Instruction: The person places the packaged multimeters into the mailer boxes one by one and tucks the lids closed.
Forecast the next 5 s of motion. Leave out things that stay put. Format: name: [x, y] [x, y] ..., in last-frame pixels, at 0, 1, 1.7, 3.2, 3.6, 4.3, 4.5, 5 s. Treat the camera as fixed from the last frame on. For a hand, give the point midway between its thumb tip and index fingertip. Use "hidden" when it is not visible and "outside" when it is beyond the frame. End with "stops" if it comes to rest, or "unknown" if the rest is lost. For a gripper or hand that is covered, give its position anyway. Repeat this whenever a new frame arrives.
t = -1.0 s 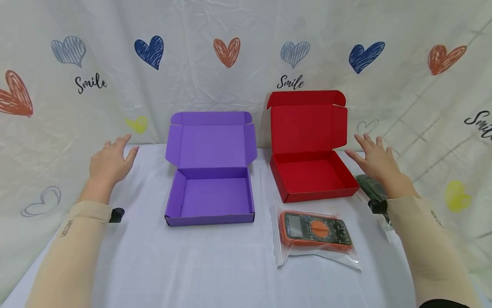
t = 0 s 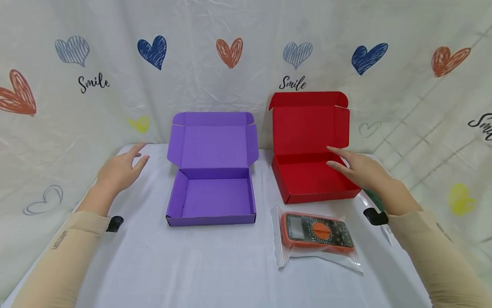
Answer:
bagged orange multimeter: [318, 233] [318, 233] [318, 233] [316, 231] [319, 229] [318, 209] [313, 200] [285, 190]
left hand: [151, 150] [175, 169] [178, 184] [181, 193] stops
right hand: [335, 158] [316, 195] [311, 226] [312, 235] [314, 235] [316, 214] [311, 205] [286, 194]

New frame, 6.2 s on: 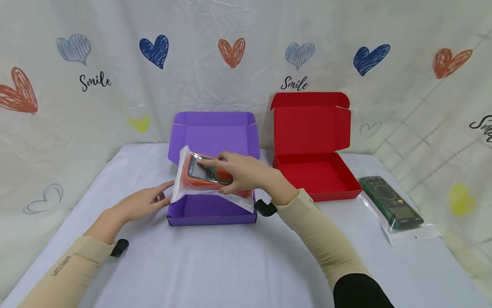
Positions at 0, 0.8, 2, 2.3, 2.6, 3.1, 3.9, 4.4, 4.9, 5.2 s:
bagged orange multimeter: [215, 177] [212, 187] [215, 192] stops
left hand: [180, 192] [180, 193] [182, 193] [182, 193] [182, 193] [182, 193] [182, 166] [175, 141] [168, 134] [172, 136]
right hand: [215, 178] [209, 188] [210, 195] [208, 197] [208, 197] [211, 193] [237, 162] [262, 135] [267, 138] [265, 139]

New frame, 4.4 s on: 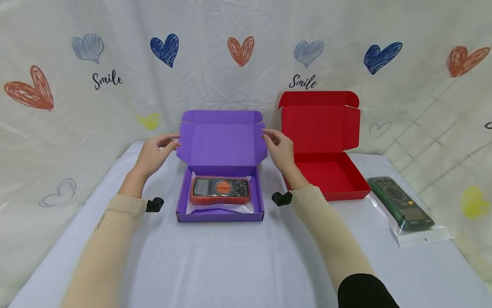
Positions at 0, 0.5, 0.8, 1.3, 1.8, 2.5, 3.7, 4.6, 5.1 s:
left hand: [184, 139] [177, 132] [180, 134] [181, 130] [175, 129] [183, 135] [174, 131] [177, 143] [178, 148]
right hand: [270, 133] [275, 137] [273, 138] [273, 138] [274, 140] [274, 137] [275, 138] [269, 147] [269, 152]

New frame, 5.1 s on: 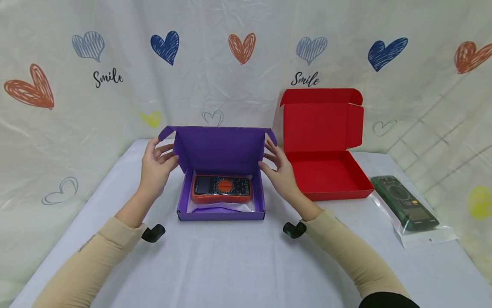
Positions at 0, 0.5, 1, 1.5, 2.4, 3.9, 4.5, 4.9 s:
purple mailer box: [221, 174] [221, 176] [221, 176] [221, 179] [220, 188] [220, 191] stops
left hand: [179, 147] [177, 150] [169, 131] [175, 139] [184, 170] [189, 201] [191, 205] [178, 209]
right hand: [270, 151] [280, 155] [277, 141] [273, 149] [265, 175] [259, 209] [258, 216] [259, 216]

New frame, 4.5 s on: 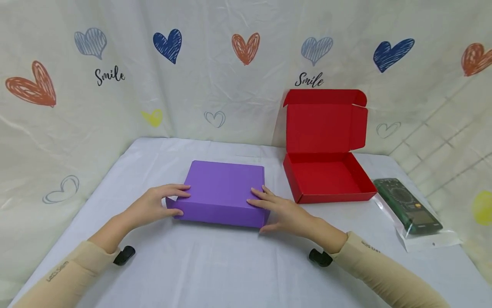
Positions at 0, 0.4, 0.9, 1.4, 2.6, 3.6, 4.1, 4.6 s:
left hand: [192, 206] [179, 210] [178, 210] [183, 217] [179, 220] [179, 223] [177, 225] [180, 212]

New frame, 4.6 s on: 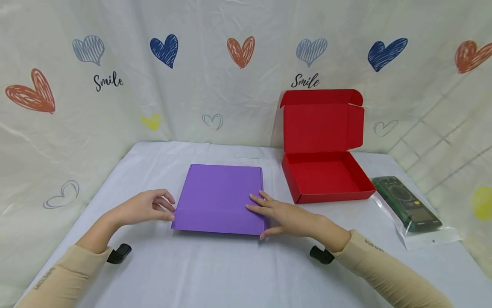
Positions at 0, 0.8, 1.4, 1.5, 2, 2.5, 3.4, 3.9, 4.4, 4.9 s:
left hand: [179, 214] [197, 215] [198, 217] [198, 218] [198, 217] [198, 217] [204, 212] [203, 211] stops
right hand: [261, 223] [276, 221] [273, 228] [273, 228] [273, 227] [272, 228] [273, 213] [274, 221] stops

